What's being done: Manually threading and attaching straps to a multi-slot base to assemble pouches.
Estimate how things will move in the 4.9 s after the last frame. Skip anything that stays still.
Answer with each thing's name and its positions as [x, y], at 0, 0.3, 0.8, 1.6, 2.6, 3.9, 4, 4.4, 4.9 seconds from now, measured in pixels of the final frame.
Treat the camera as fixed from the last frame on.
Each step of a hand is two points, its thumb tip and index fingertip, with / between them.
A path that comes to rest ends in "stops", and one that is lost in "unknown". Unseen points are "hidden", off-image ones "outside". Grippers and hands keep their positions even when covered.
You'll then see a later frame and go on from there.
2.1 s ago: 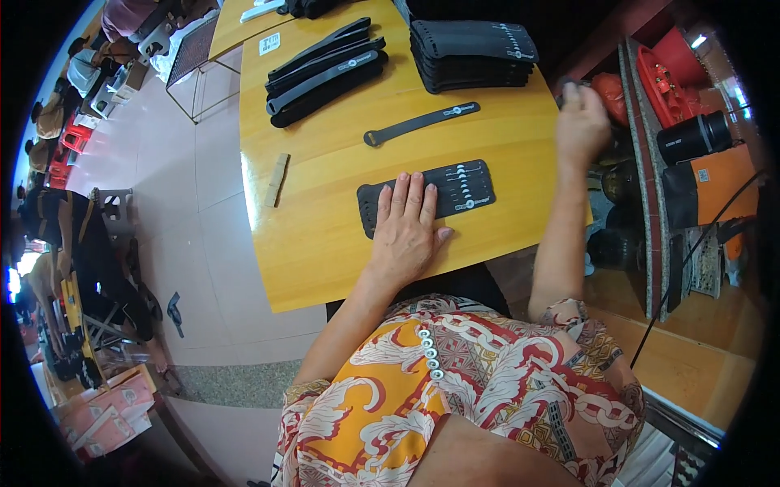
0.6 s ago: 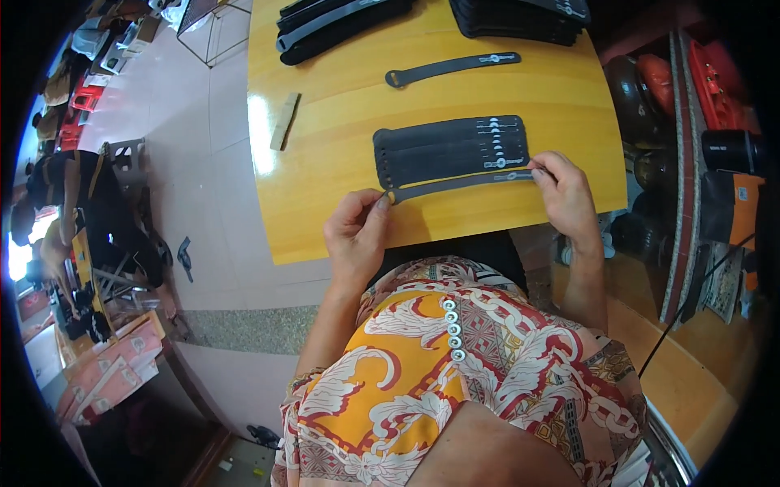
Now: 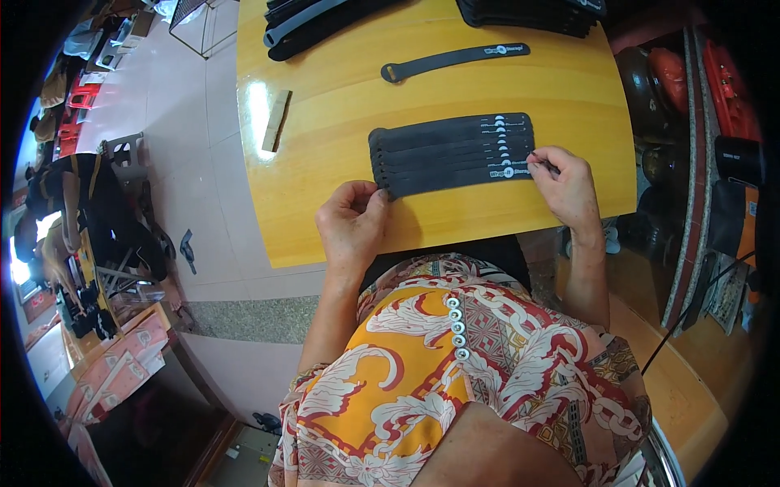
black strap with white logo: [455, 58] [455, 58] [455, 58] [455, 58] [453, 59] [448, 218] [454, 214] [460, 207] [463, 186]
left hand: [381, 193]/[379, 194] [379, 191]/[376, 192] [377, 190]/[375, 190] [380, 187]/[367, 188] [375, 241]/[379, 229] [389, 233]/[388, 227] [394, 231]/[391, 225] [383, 220]/[386, 211] [381, 202]/[379, 199]
right hand: [534, 165]/[533, 158] [532, 164]/[532, 157] [531, 163]/[531, 159] [529, 162]/[538, 157] [479, 78]/[472, 67] [508, 214]/[511, 207] [515, 212]/[517, 201] [525, 195]/[525, 189] [530, 172]/[530, 166]

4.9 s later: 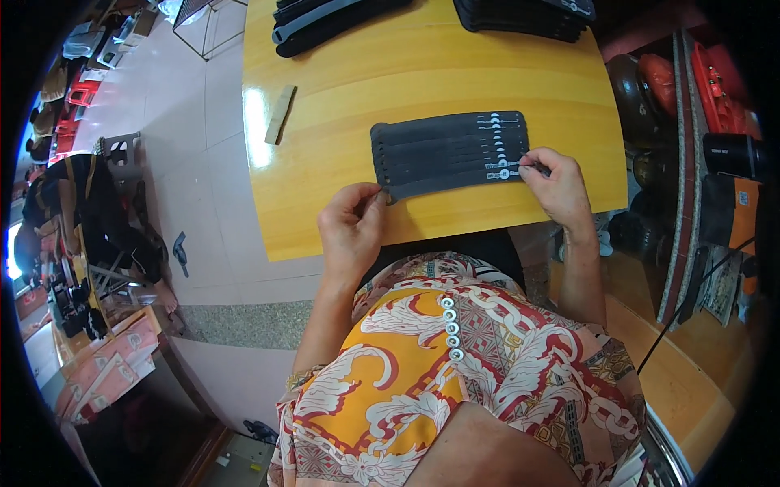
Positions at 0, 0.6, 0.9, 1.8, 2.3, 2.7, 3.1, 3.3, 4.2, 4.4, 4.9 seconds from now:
small flat wooden stick: [280, 114] [280, 114] [280, 114] [280, 114] [280, 114] [280, 114] [280, 114] [280, 114] [280, 114] [280, 114] [315, 146]
thin metal needle tool: [536, 167] [536, 164] [532, 164] [531, 162] [530, 164] [530, 163] hidden hidden hidden [529, 85] [520, 89]
left hand: [378, 198]/[376, 194] [378, 190]/[374, 189] [374, 190]/[371, 190] [376, 190]/[372, 189] [372, 187]/[371, 188] [373, 187]/[371, 187] [375, 185]/[367, 187] [374, 184]/[363, 188] [446, 178]/[441, 127] [426, 166]/[423, 123] [308, 174]/[315, 151]
right hand: [523, 168]/[522, 164] [523, 168]/[523, 164] [521, 168]/[522, 166] [520, 164]/[522, 162] [520, 165]/[521, 163] [519, 165]/[522, 162] [517, 164]/[525, 160] [518, 164]/[531, 158] [494, 104]/[495, 98] [506, 98]/[509, 90] [499, 99]/[499, 93]

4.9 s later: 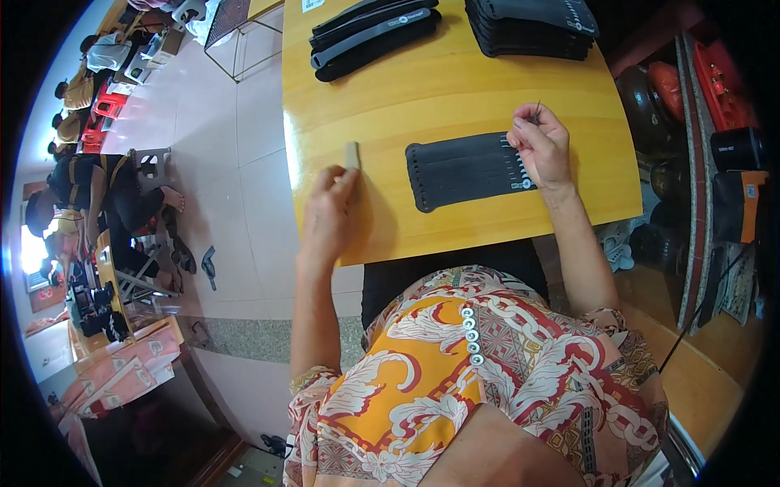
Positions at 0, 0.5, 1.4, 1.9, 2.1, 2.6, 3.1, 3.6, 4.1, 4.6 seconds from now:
panel of overlapping black straps: [472, 169] [472, 169] [472, 169] [472, 169] [472, 169] [485, 162] [485, 162] [463, 158] [498, 35] [525, 110]
small flat wooden stick: [353, 164] [402, 181] [384, 172] stops
thin metal needle tool: [537, 110] [535, 110] [531, 108] [547, 107] [569, 115] hidden hidden hidden hidden hidden
left hand: [347, 190]/[353, 169] [397, 205]/[398, 182] [381, 188]/[380, 163] [479, 194]/[472, 150] [478, 192]/[472, 149] [477, 189]/[473, 146] [480, 189]/[471, 146] [456, 173]/[422, 129] [387, 165]/[391, 124] [423, 127]/[430, 112]
right hand: [520, 120]/[519, 114] [518, 121]/[516, 115] [516, 120]/[515, 114] [534, 116]/[533, 115] [553, 114]/[550, 114] [536, 143]/[544, 145] [528, 136]/[540, 144] [490, 111]/[499, 111] [656, 5]/[646, 6] [619, 87]/[615, 85]

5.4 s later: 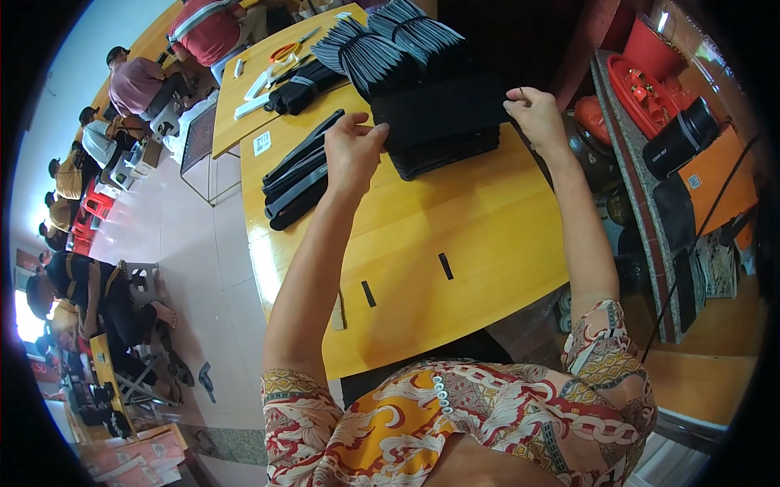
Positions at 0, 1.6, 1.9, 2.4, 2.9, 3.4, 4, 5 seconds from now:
small flat wooden stick: [339, 312] [339, 312] [339, 312] [339, 312] [339, 312] [339, 312] [339, 312] [327, 294]
small bunch of black straps: hidden hidden hidden hidden hidden [324, 196] [315, 218] [310, 198]
thick bundle of black straps: [296, 200] [296, 200] [296, 200] [296, 200] [310, 190] [313, 190] [323, 184] [305, 194]
thin metal needle tool: hidden hidden hidden hidden [318, 221] [322, 239] hidden hidden
left hand: [386, 127]/[370, 119] [386, 138]/[379, 124] [382, 154]/[369, 136] [280, 219]/[261, 212] [294, 222]/[268, 210] [284, 216]/[275, 209] [291, 216]/[283, 213] [328, 309]/[329, 300]
right hand: [504, 102]/[508, 95] [488, 117]/[477, 100] [511, 104]/[509, 91] [406, 207]/[392, 197] [319, 209]/[307, 204] [320, 227]/[306, 216] [306, 241]/[315, 235] [303, 172]/[302, 186]

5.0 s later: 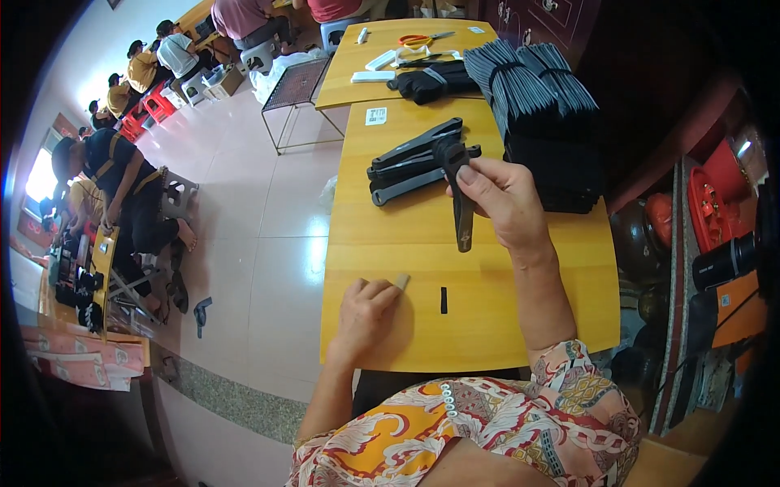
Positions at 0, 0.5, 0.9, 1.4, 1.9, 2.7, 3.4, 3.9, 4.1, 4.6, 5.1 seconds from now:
small flat wooden stick: [399, 287] [375, 286] stops
small bunch of black straps: [461, 195] [454, 255] [411, 270] [400, 276] [423, 283] [426, 279] [429, 279] [426, 277] [425, 276] [428, 279] [433, 282]
thin metal needle tool: hidden hidden [471, 294] [466, 269] [455, 288] [417, 333] [423, 333] [429, 333] [430, 332] [437, 336] [439, 337]
left hand: [394, 301]/[399, 294] [382, 291]/[406, 288] [398, 323]/[418, 301] [393, 294]/[413, 275] [390, 289]/[416, 290] [405, 296]/[424, 275] [413, 297]/[427, 276] [423, 303]/[422, 280] [423, 304]/[419, 279] [426, 310]/[422, 285] [432, 313]/[424, 286]
right hand: [467, 169]/[455, 180] [414, 320]/[413, 307] [452, 288]/[457, 273] [465, 273]/[460, 265] [459, 291]/[454, 285] [425, 338]/[427, 332] [431, 337]/[432, 332] [436, 337]/[437, 334] [434, 338]/[438, 335] [436, 341]/[440, 350] [435, 339]/[441, 350]

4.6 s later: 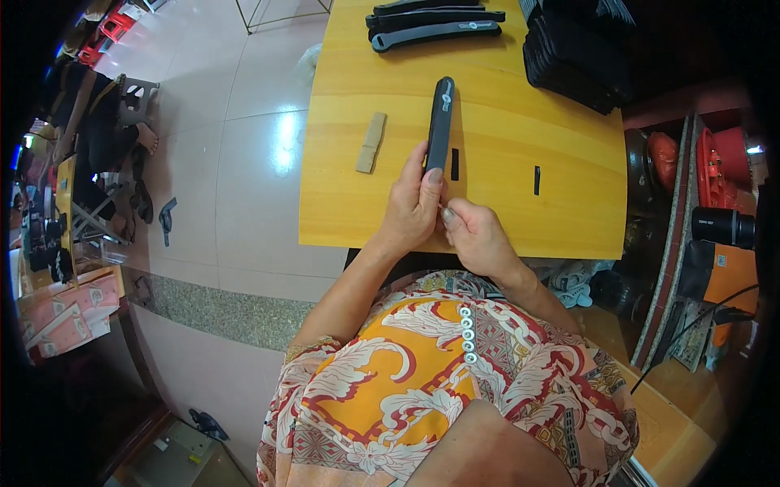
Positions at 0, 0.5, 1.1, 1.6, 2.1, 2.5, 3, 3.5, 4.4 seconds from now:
small bunch of black straps: [439, 136] [444, 140] [432, 145] [407, 132] [417, 136] [405, 135] [425, 145] [433, 148] [414, 152]
thin metal needle tool: [444, 208] [448, 208] [453, 208] [439, 208] [439, 219] [439, 224] [444, 214] [450, 204] hidden
left hand: [436, 172]/[429, 144] [443, 177]/[431, 145] [444, 173]/[447, 153] [414, 137]/[437, 145] [423, 142]/[443, 156] [413, 143]/[436, 152] [420, 147]/[442, 153] [424, 155]/[444, 156] [411, 213]/[389, 170]
right hand: [443, 214]/[446, 226] [442, 212]/[447, 227] [460, 212]/[466, 208] [443, 219]/[443, 215] [442, 231]/[450, 235] [443, 239]/[448, 241] [463, 226]/[456, 205] [465, 208]/[458, 197] [410, 220]/[418, 203]

